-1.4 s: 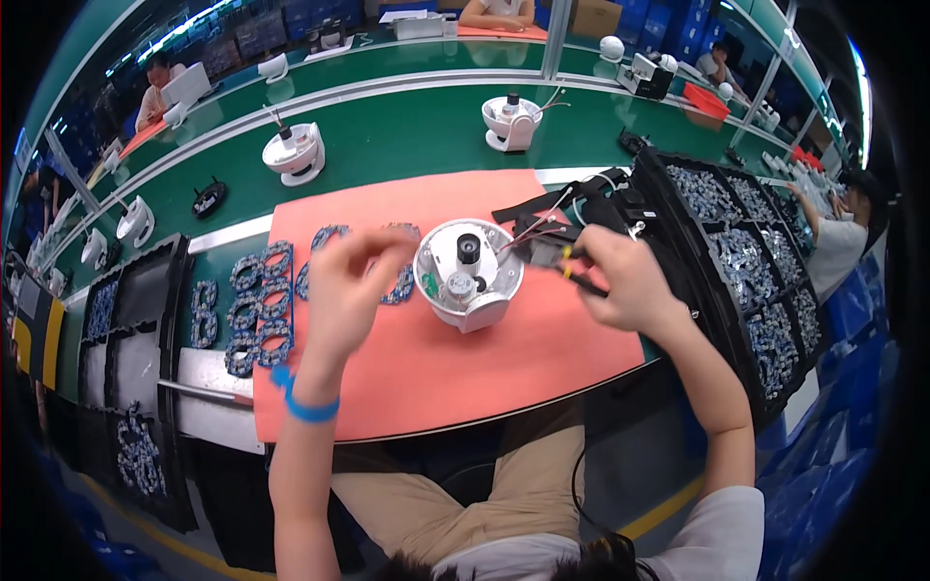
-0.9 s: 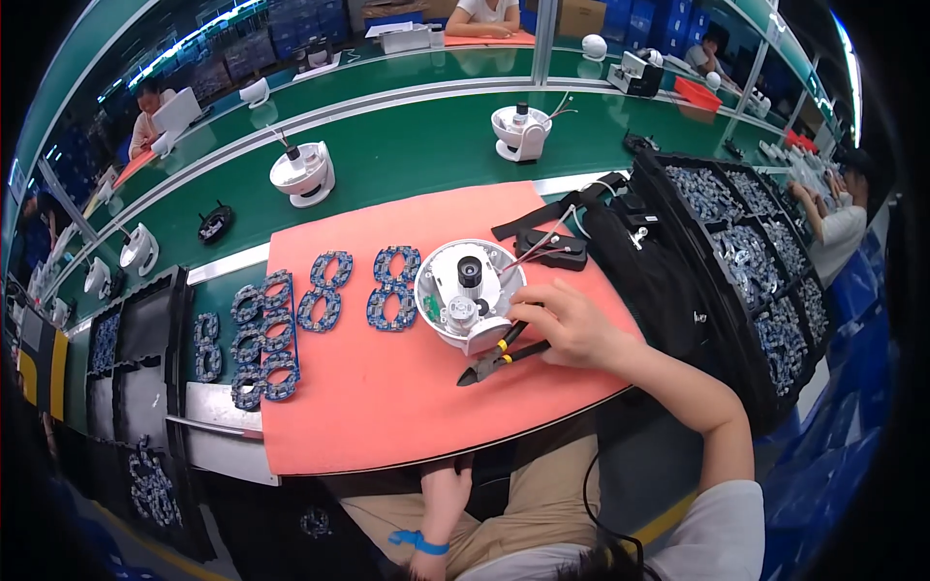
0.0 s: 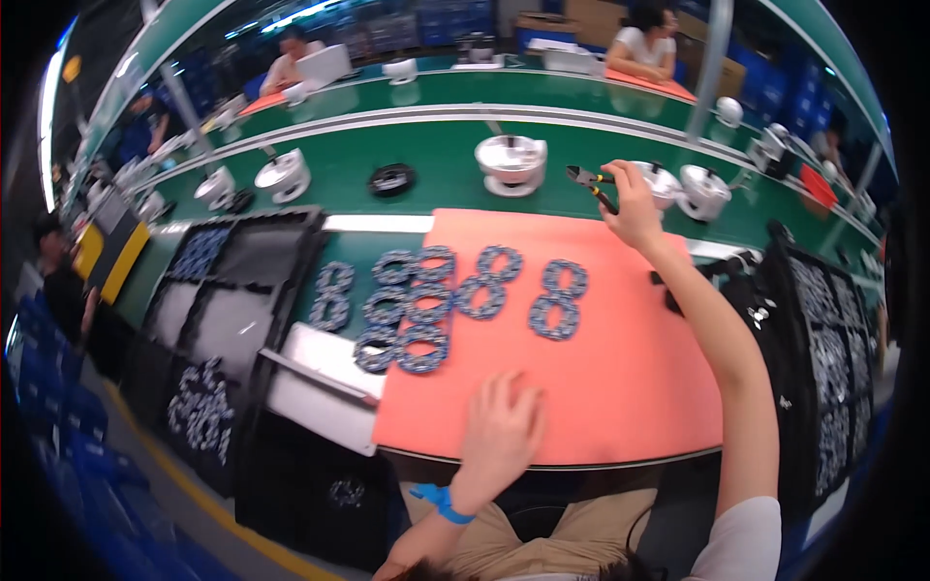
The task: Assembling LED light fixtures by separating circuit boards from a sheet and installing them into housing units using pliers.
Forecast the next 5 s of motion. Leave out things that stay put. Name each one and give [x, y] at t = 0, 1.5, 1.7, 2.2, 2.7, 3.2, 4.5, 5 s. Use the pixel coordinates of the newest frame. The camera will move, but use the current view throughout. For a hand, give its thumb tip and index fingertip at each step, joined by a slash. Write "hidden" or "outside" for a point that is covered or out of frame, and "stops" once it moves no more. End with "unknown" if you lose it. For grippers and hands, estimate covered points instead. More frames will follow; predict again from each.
black and yellow cutting pliers: [593, 182] [630, 432] [689, 359] [644, 310] [636, 319] [636, 461] [580, 207] [423, 183]
white round housing unit: [654, 186] [747, 216] stops
white round housing unit: [510, 163] [628, 358] [630, 363] [630, 363] [630, 363] [626, 365] [724, 214] [724, 214]
white round housing unit: [282, 174] [282, 174] [282, 174] [282, 174] [282, 174] [282, 174] [282, 174] [412, 163]
left hand: [536, 411]/[532, 391] [549, 409]/[546, 378] [587, 388]/[583, 363] [582, 339]/[574, 339] [582, 337]/[575, 335] [548, 511]/[549, 509] [506, 435]/[510, 425] [535, 432]/[533, 422]
right hand: [604, 203]/[606, 168] [662, 415]/[657, 394] [703, 353]/[708, 323] [681, 297]/[665, 276] [672, 307]/[668, 296] [662, 433]/[653, 413] [591, 218]/[588, 176] [440, 193]/[428, 168]

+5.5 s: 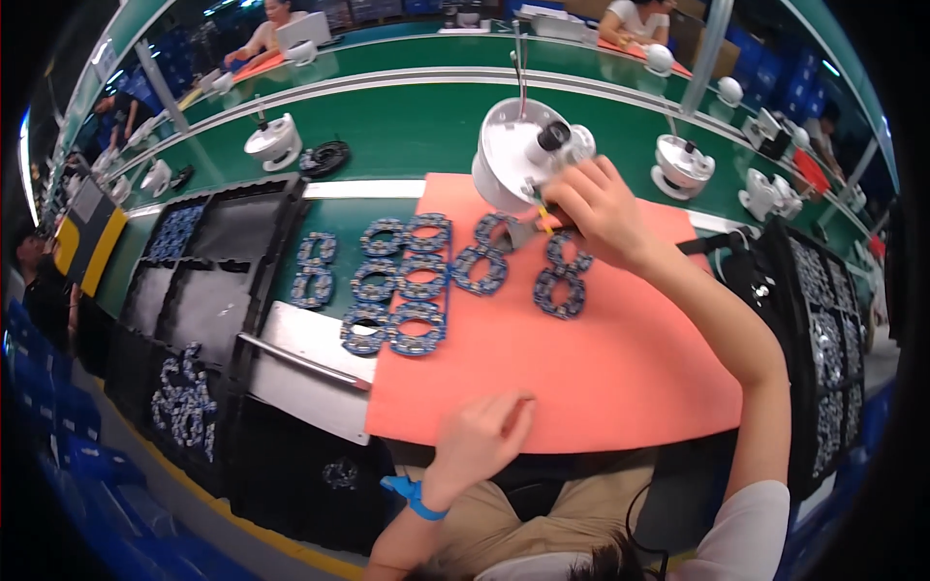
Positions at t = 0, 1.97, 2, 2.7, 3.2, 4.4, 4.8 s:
black and yellow cutting pliers: [543, 221] [637, 421] [635, 420] [594, 162] [473, 154] [611, 397] [675, 336]
white round housing unit: [530, 153] [607, 348] [607, 348] [587, 141] [749, 188] stops
white round housing unit: [273, 142] [273, 142] [273, 142] [273, 142] [273, 142] [592, 329] [597, 338]
left hand: [525, 405]/[526, 399] [542, 483]/[537, 478] [533, 471]/[528, 463] [553, 462]/[561, 449] [512, 395]/[514, 373] [473, 371]/[475, 360] [537, 361]/[538, 337]
right hand: [549, 214]/[547, 199] [654, 403]/[644, 384] [649, 402]/[640, 385] [606, 169]/[603, 155] [490, 163]/[480, 117] [624, 375]/[632, 373] [687, 329]/[686, 311]

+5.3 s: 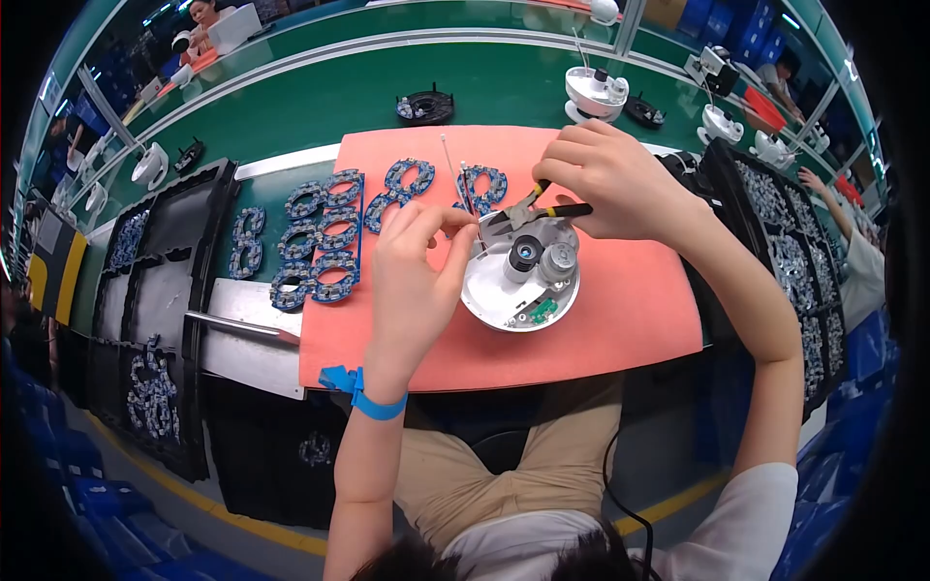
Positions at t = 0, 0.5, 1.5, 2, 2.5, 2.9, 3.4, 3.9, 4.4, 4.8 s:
black and yellow cutting pliers: [535, 208] [521, 205] [520, 214] [537, 208] [571, 351] [577, 321] [618, 89] [619, 91] [546, 192] [545, 193]
white round housing unit: [520, 270] [520, 270] [520, 270] [520, 270] [497, 273] [500, 266] [599, 75] [621, 103] [655, 109] [655, 109]
left hand: [469, 231]/[464, 226] [478, 227]/[475, 219] [474, 229]/[476, 222] [469, 219]/[470, 211] [450, 420]/[451, 417] [471, 404]/[465, 386] [500, 417]/[499, 406] [510, 419]/[513, 408] [517, 320]/[509, 291] [493, 234]/[458, 189]
right hand: [567, 199]/[552, 178] [548, 216]/[536, 183] [545, 229]/[534, 193] [557, 222]/[548, 190] [560, 340]/[549, 316] [576, 302]/[567, 289] [624, 96]/[624, 88] [620, 102]/[624, 92] [550, 205]/[542, 167] [545, 206]/[534, 189]

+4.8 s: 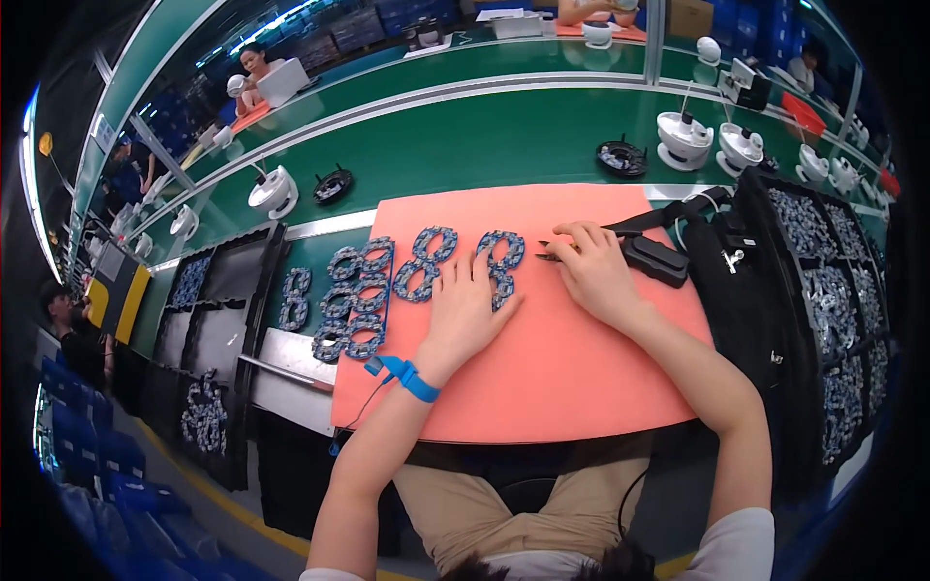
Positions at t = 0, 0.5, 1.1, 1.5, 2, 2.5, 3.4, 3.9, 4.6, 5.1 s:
sheet of blue figure-eight circuit boards: [353, 301] [371, 267] [352, 283] [349, 290] [293, 241] [448, 356] [285, 356] [250, 338] [244, 337] [254, 336]
left hand: [515, 294]/[480, 252] [393, 284]/[353, 260] [363, 303]/[336, 280] [344, 316]/[346, 290] [278, 319]/[276, 285] [440, 420]/[457, 406] [251, 364]/[240, 336] [221, 308]/[234, 322] stops
right hand: [567, 264]/[555, 248] [555, 265]/[548, 251] [530, 266]/[523, 248] [532, 267]/[522, 243] [530, 271]/[522, 251] [498, 376]/[462, 347] [373, 363]/[357, 355] [286, 367]/[285, 339] [282, 359]/[280, 336] [288, 354]/[284, 332]

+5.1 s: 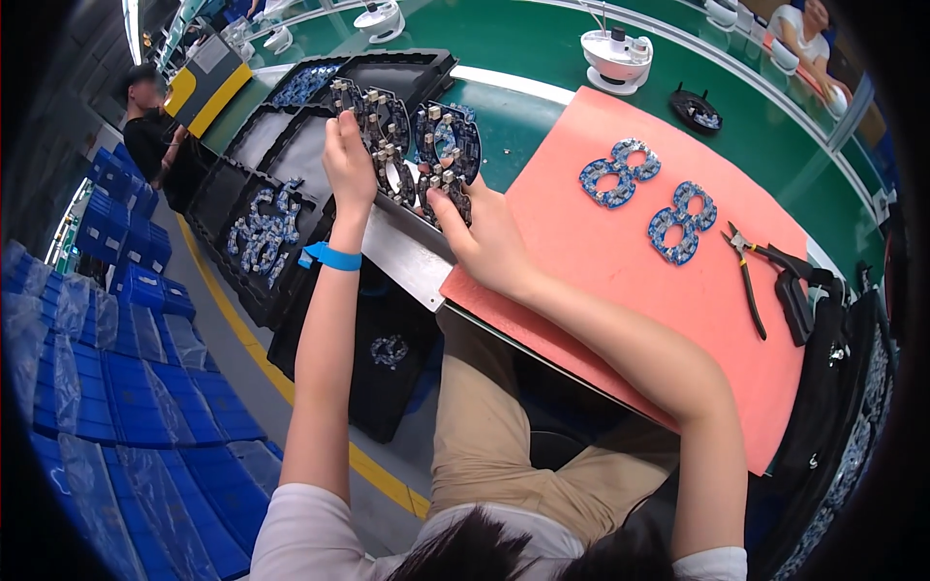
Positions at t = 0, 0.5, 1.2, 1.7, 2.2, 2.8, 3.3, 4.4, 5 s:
sheet of blue figure-eight circuit boards: [404, 157] [379, 141] [363, 142] [362, 145] [356, 144] [360, 147] [372, 130] [380, 116] [386, 117]
blue figure-eight circuit board: hidden [472, 165] [484, 168] [520, 137] [532, 129] [565, 132] stops
blue figure-eight circuit board: hidden hidden hidden hidden hidden hidden hidden [429, 157] [515, 220]
left hand: [343, 110]/[354, 130] [352, 105]/[359, 124] [339, 115]/[344, 113] [338, 118]/[348, 121] [334, 120]/[341, 119] [335, 122]/[341, 120] [344, 117]/[351, 123] [364, 117]/[365, 134] [367, 117]/[368, 137]
right hand: [430, 197]/[435, 169] [445, 182]/[442, 167] [457, 165]/[449, 171] [478, 156]/[489, 159] [514, 138]/[513, 144] [519, 137]/[553, 124] [388, 185]/[410, 153] [432, 160]/[437, 170] [507, 139]/[504, 138]

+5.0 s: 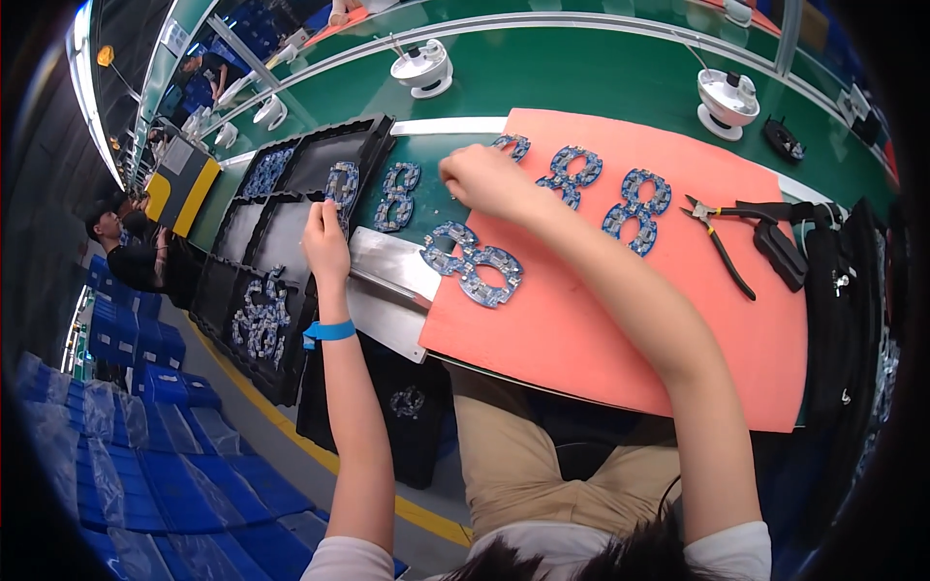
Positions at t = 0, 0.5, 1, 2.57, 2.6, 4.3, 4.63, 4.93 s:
white round housing unit: [727, 102] [727, 102] [727, 102] [727, 102] [727, 102] [727, 102] [837, 154] [830, 150]
sheet of blue figure-eight circuit boards: [340, 195] [270, 249] [285, 335] hidden hidden [467, 417] [496, 319] [476, 295]
left hand: [323, 200]/[330, 217] [247, 245]/[275, 240] [306, 324]/[299, 323] [508, 380]/[492, 371] [507, 380]/[491, 370] [453, 379]/[465, 401] [523, 326]/[504, 299] [510, 330]/[472, 291]
right hand: [452, 186]/[449, 185] [458, 191]/[452, 193] [458, 189]/[454, 189] [524, 419]/[520, 413] [524, 419]/[519, 413] [604, 195]/[601, 176] [810, 157]/[818, 148] [817, 147]/[816, 150]

